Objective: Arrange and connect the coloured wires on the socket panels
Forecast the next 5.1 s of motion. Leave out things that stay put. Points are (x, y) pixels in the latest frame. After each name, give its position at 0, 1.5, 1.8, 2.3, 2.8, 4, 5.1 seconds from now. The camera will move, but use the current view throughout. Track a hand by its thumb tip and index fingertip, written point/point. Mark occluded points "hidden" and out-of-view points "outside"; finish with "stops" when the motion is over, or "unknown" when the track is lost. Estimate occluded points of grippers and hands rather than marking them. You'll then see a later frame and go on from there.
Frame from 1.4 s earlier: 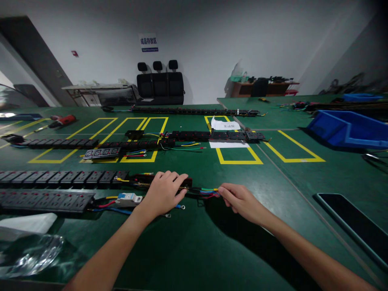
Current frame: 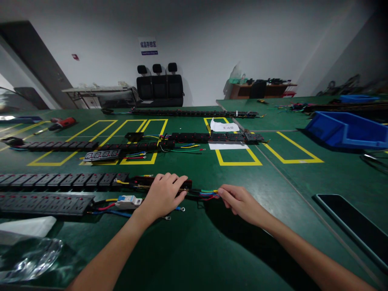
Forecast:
dark red socket panel with coloured wires: (165, 184) (158, 184) (158, 183) (168, 191) stops
left hand: (185, 191)/(187, 179) (173, 186)/(176, 172) (173, 186)/(178, 171) (183, 191)/(193, 179) (193, 204)/(191, 176) (196, 206)/(190, 185) (193, 202)/(191, 186)
right hand: (217, 189)/(222, 203) (225, 179)/(223, 190) (227, 177)/(225, 188) (230, 177)/(227, 193) (221, 185)/(225, 195) (224, 183)/(219, 186) (223, 184)/(229, 194)

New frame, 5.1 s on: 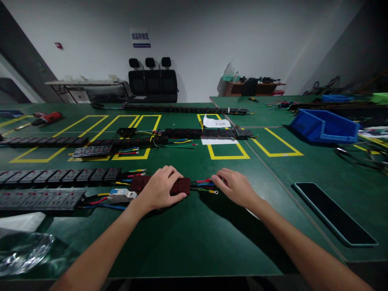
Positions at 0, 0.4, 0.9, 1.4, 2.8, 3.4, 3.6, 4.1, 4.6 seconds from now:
right hand: (213, 176)/(218, 185) (215, 173)/(220, 185) (211, 181)/(205, 172) (218, 179)/(209, 174) (219, 180)/(205, 171) (217, 181)/(204, 172) (220, 180)/(206, 172) (223, 183)/(207, 173) (216, 182)/(207, 174)

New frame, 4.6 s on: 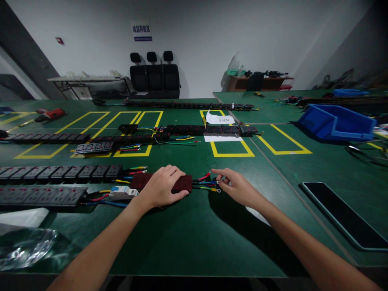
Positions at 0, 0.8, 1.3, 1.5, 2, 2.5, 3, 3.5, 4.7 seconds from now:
right hand: (219, 181)/(209, 172) (217, 186)/(210, 172) (217, 184)/(210, 172) (215, 183)/(209, 172) (217, 187)/(209, 172) (213, 179)/(210, 172) (211, 180)/(209, 182) (217, 185)/(209, 190) (215, 187)/(211, 191)

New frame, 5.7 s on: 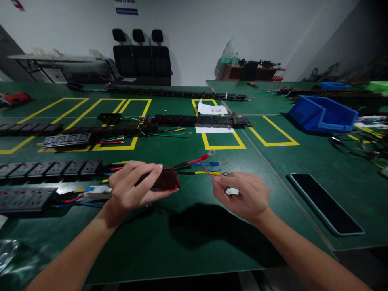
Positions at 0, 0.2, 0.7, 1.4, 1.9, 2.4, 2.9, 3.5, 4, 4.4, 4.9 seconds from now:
left hand: (170, 185)/(166, 170) (171, 186)/(166, 169) (172, 185)/(167, 167) (177, 187)/(174, 169) (179, 193)/(175, 172) stops
right hand: (214, 180)/(215, 186) (213, 181)/(213, 187) (207, 183)/(208, 191) (211, 180)/(205, 179) (208, 188)/(202, 188) (206, 186)/(204, 189) (205, 187)/(204, 189) (207, 188)/(201, 189) (203, 187)/(200, 188) stops

